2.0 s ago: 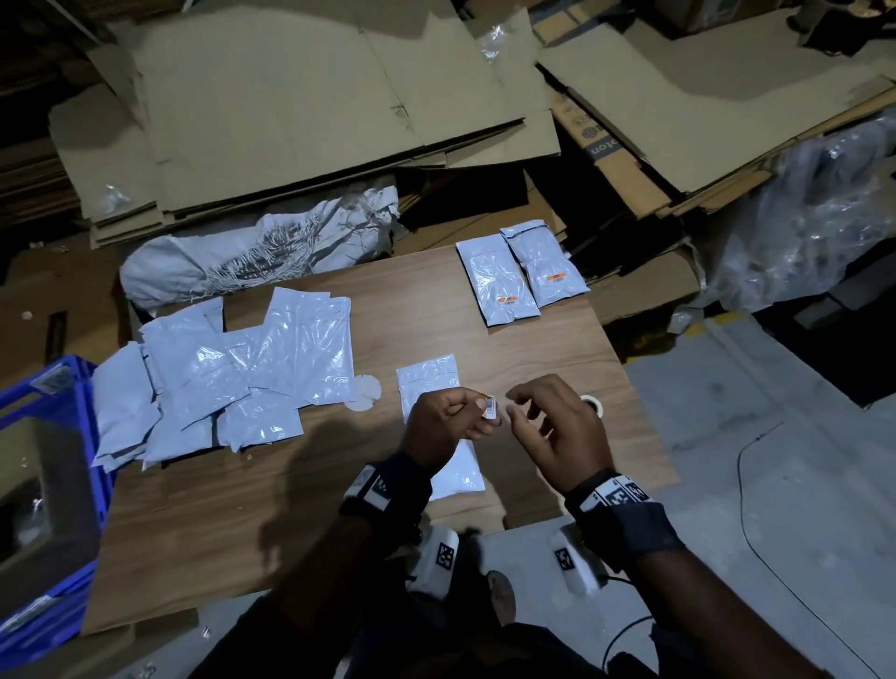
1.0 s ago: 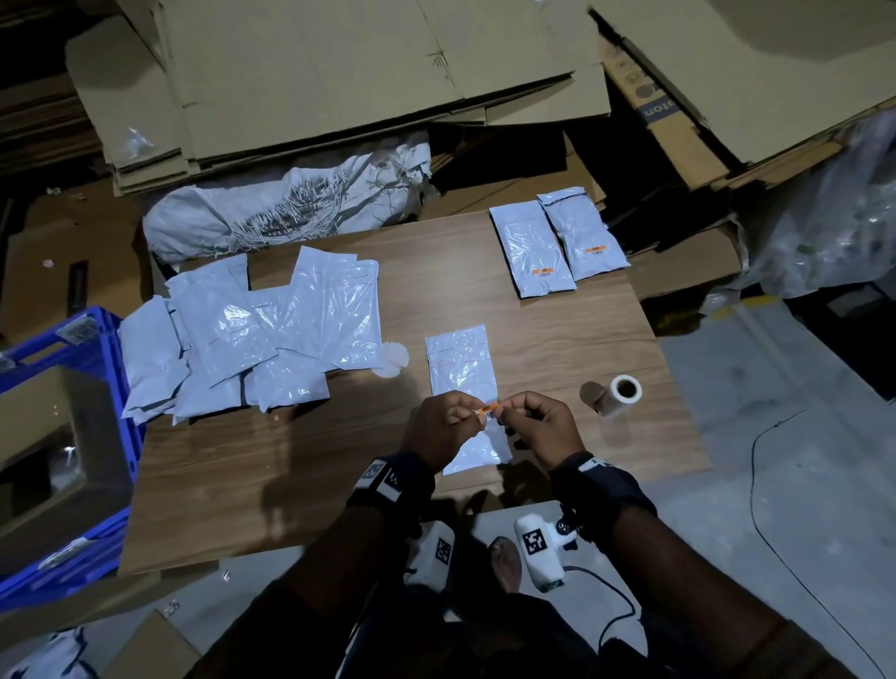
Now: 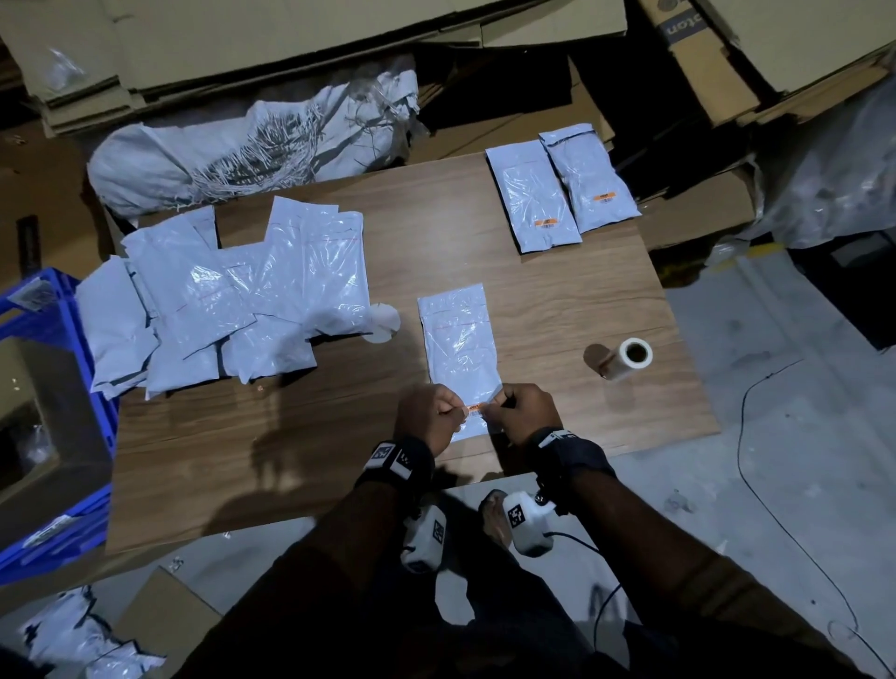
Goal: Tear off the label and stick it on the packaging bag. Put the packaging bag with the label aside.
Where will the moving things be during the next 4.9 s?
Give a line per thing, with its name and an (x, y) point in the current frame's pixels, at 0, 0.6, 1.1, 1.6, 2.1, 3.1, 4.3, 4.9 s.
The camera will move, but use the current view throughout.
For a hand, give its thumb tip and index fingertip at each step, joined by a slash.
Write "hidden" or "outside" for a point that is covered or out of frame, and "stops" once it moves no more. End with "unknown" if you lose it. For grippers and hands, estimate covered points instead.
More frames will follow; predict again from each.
small orange and white label: (475, 409) (472, 409) (470, 407) (471, 411) (471, 408) (424, 359) (488, 241) (490, 231)
white packaging bag: (462, 361) (462, 361) (462, 361) (462, 361) (462, 364) (418, 315) (476, 211) (476, 202)
left hand: (462, 415)/(462, 417) (462, 414)/(454, 414) (467, 407)/(432, 408) (462, 416)/(432, 410) (459, 413)/(436, 402) (395, 365)/(388, 314) (468, 254)/(456, 212) (467, 254)/(452, 207)
right hand: (484, 410)/(492, 419) (481, 411)/(493, 418) (485, 403)/(507, 416) (488, 409)/(506, 415) (487, 398)/(502, 394) (443, 352)/(445, 310) (505, 250)/(509, 237) (502, 243)/(500, 235)

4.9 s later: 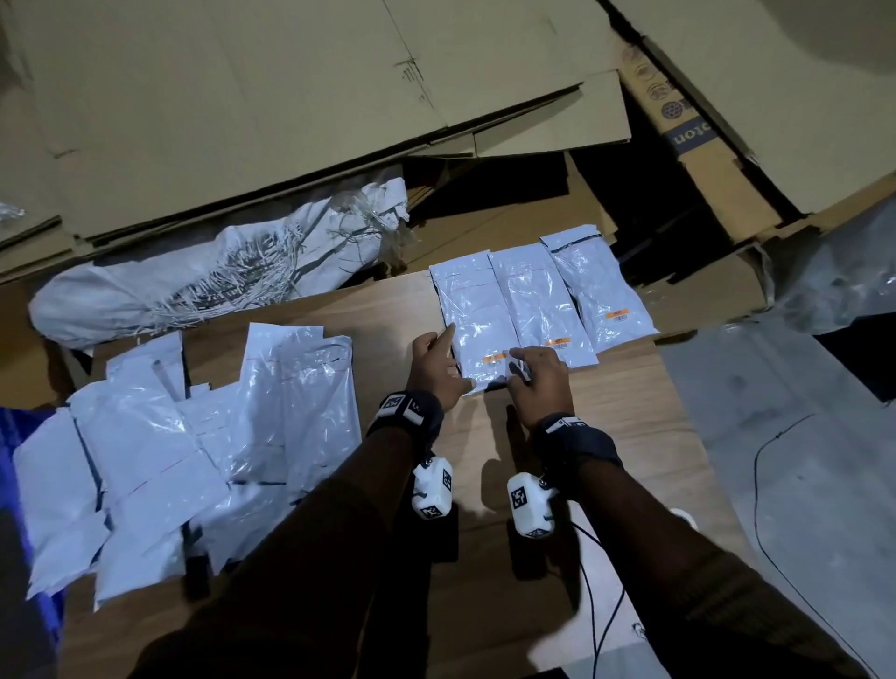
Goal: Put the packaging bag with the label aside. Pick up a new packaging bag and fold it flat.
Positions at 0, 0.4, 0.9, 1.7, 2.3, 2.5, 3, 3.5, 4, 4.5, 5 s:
white packaging bag: (321, 413) (321, 413) (322, 414) (375, 504) (456, 582) (451, 578) (455, 573) (454, 576) (467, 592) (476, 569) (479, 568)
left hand: (471, 385)/(451, 330) (378, 432)/(365, 404) (316, 489)/(301, 454) (281, 533)/(284, 533) (406, 609)/(414, 548) (422, 611)/(431, 551) (429, 583)/(419, 528) (427, 588)/(420, 531) (432, 594)/(429, 562) (432, 616)/(452, 600) (459, 591)/(454, 537)
right hand: (511, 381)/(507, 364) (426, 423)/(413, 423) (336, 469)/(346, 434) (436, 545)/(424, 534) (500, 646)/(496, 627) (481, 623)/(473, 595) (450, 564)/(451, 512) (464, 568)/(470, 511) (505, 601)/(494, 543) (525, 626)/(521, 591) (476, 589)/(470, 526)

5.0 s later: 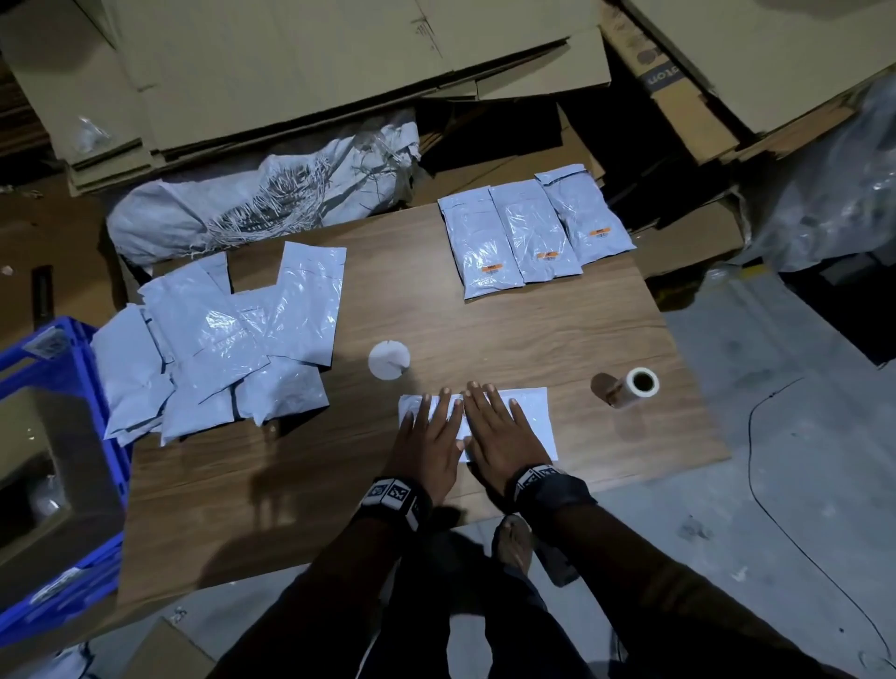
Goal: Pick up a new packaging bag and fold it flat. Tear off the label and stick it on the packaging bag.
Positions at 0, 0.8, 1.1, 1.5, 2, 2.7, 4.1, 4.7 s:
white packaging bag: (476, 426) (484, 427) (489, 406) (488, 399) (479, 401) (484, 394) stops
roll of labels: (634, 386) (634, 386) (634, 386) (634, 386) (634, 386) (631, 376) (600, 367) (595, 365)
left hand: (459, 441)/(456, 406) (456, 448)/(460, 405) (469, 454)/(473, 435) (493, 457)/(487, 420) (481, 460)/(472, 434) (550, 434)/(550, 409) (588, 370)/(587, 373) (588, 342)/(596, 332)
right hand: (472, 437)/(469, 396) (522, 441)/(519, 393) (534, 437)/(536, 403) (528, 443)/(528, 436) (526, 434)/(521, 419) (652, 401)/(655, 369) (632, 361)/(630, 336) (621, 347)/(630, 332)

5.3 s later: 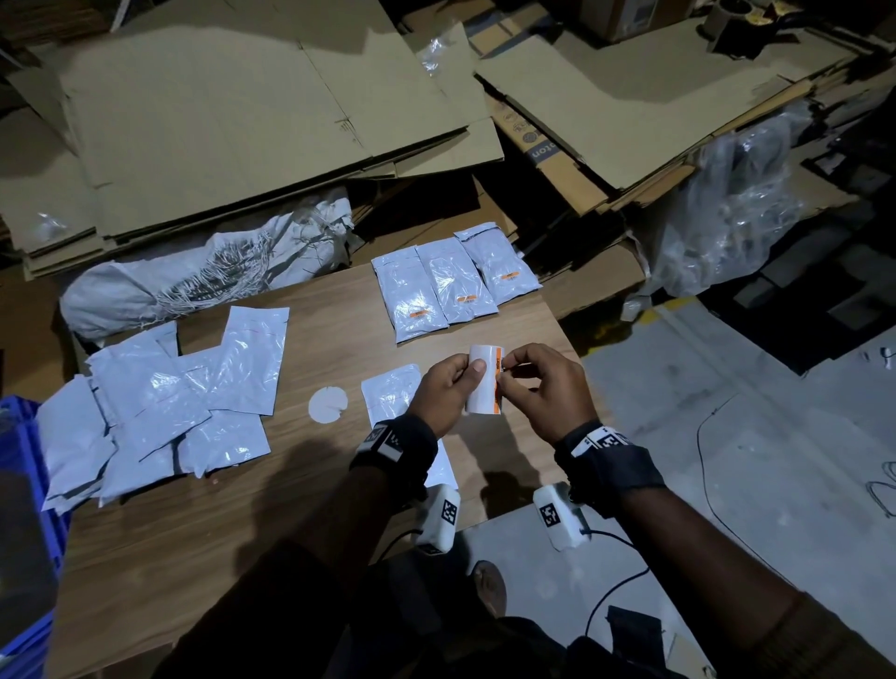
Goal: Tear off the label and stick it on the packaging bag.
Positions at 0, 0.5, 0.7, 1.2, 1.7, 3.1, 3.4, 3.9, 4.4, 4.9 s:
roll of labels: (484, 379) (485, 377) (487, 380) (483, 378) (481, 377) (488, 376) (495, 376) (521, 378) (528, 391) (530, 393)
small orange and white label: hidden hidden hidden hidden hidden (501, 360) (512, 360) (562, 355) (582, 379) (530, 383)
left hand: (482, 359)/(488, 371) (485, 358)/(484, 375) (485, 362)/(485, 380) (483, 357)/(480, 378) (481, 355)/(476, 379) (477, 363)/(485, 365) (491, 362)/(495, 358) (524, 374)/(520, 362) (530, 401)/(530, 379) (490, 398)/(490, 371)
right hand: (504, 377)/(507, 369) (506, 376)/(506, 380) (512, 373)/(509, 378) (502, 376)/(508, 384) (499, 371)/(503, 378) (524, 366)/(515, 367) (521, 371)/(522, 371) (571, 359)/(573, 362) (588, 384)/(589, 383) (544, 385)/(536, 377)

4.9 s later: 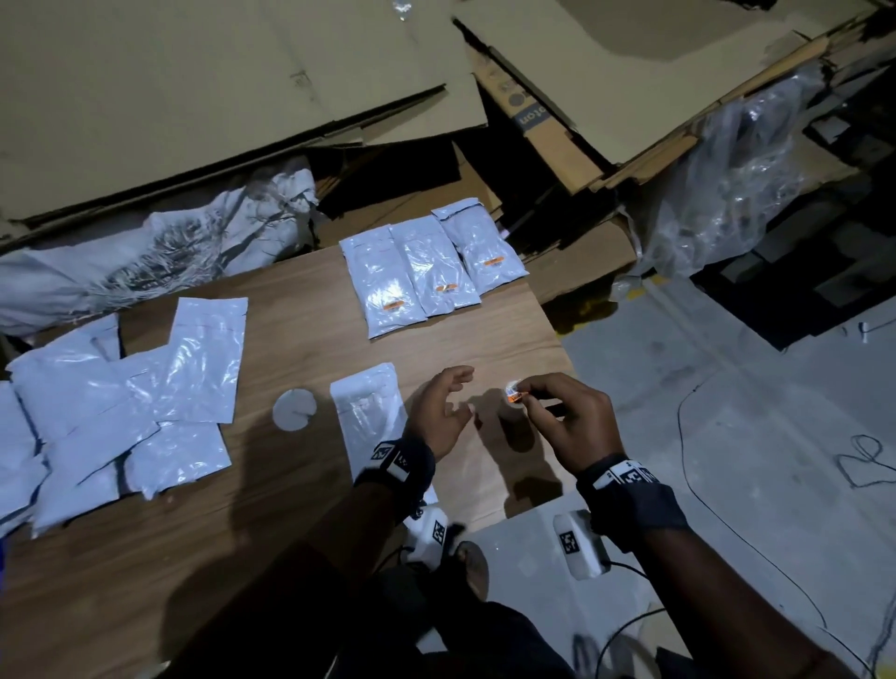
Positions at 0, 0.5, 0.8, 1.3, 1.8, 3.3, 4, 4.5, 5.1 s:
white packaging bag: (378, 428) (378, 428) (378, 428) (378, 428) (378, 428) (378, 428) (375, 445) (356, 435) (297, 345)
small orange and white label: (515, 398) (419, 410) (384, 416) (374, 445) (381, 454) (394, 488) (395, 488) (382, 479) (325, 385)
left hand: (471, 406)/(471, 375) (398, 396)/(399, 384) (370, 419)/(369, 401) (366, 452)/(363, 433) (369, 461)/(368, 458) (389, 493)/(363, 492) (368, 499)/(345, 486) (361, 477)/(341, 451) (298, 398)/(291, 370)
right hand: (530, 399)/(522, 391) (422, 408)/(421, 398) (389, 425)/(379, 422) (383, 440)/(372, 425) (393, 450)/(386, 444) (409, 486)/(418, 473) (405, 477)/(421, 456) (390, 466)/(393, 445) (321, 373)/(326, 358)

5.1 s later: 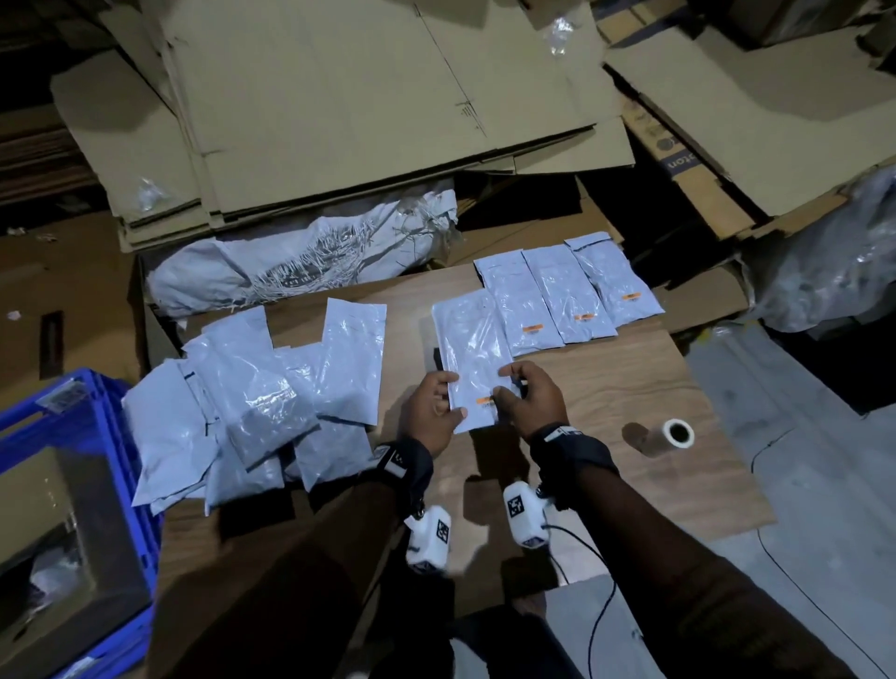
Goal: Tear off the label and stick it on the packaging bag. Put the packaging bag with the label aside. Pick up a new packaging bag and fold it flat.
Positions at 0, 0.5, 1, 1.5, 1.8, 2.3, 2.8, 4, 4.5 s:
white packaging bag: (476, 360) (471, 314) (464, 311) stops
small orange and white label: (486, 400) (482, 346) stops
white packaging bag: (350, 361) (350, 361) (350, 361) (351, 360) (359, 359) (447, 389) (522, 496) (533, 507) (527, 511)
white packaging bag: (329, 435) (329, 435) (329, 435) (329, 435) (349, 436) (358, 428) (370, 435) stops
left hand: (463, 411)/(458, 382) (461, 358)/(458, 333) (446, 357)/(446, 338) (338, 384)/(335, 374) (340, 381)/(348, 365) (398, 432)/(400, 419) (420, 499)/(435, 471) (513, 514)/(505, 470) (509, 530)/(501, 465)
right hand: (495, 390)/(499, 376) (498, 352)/(501, 347) (483, 349)/(478, 339) (375, 406)/(368, 387) (373, 410)/(371, 385) (454, 417)/(457, 385) (525, 541)/(510, 513) (528, 505)/(526, 460) (563, 520)/(552, 464)

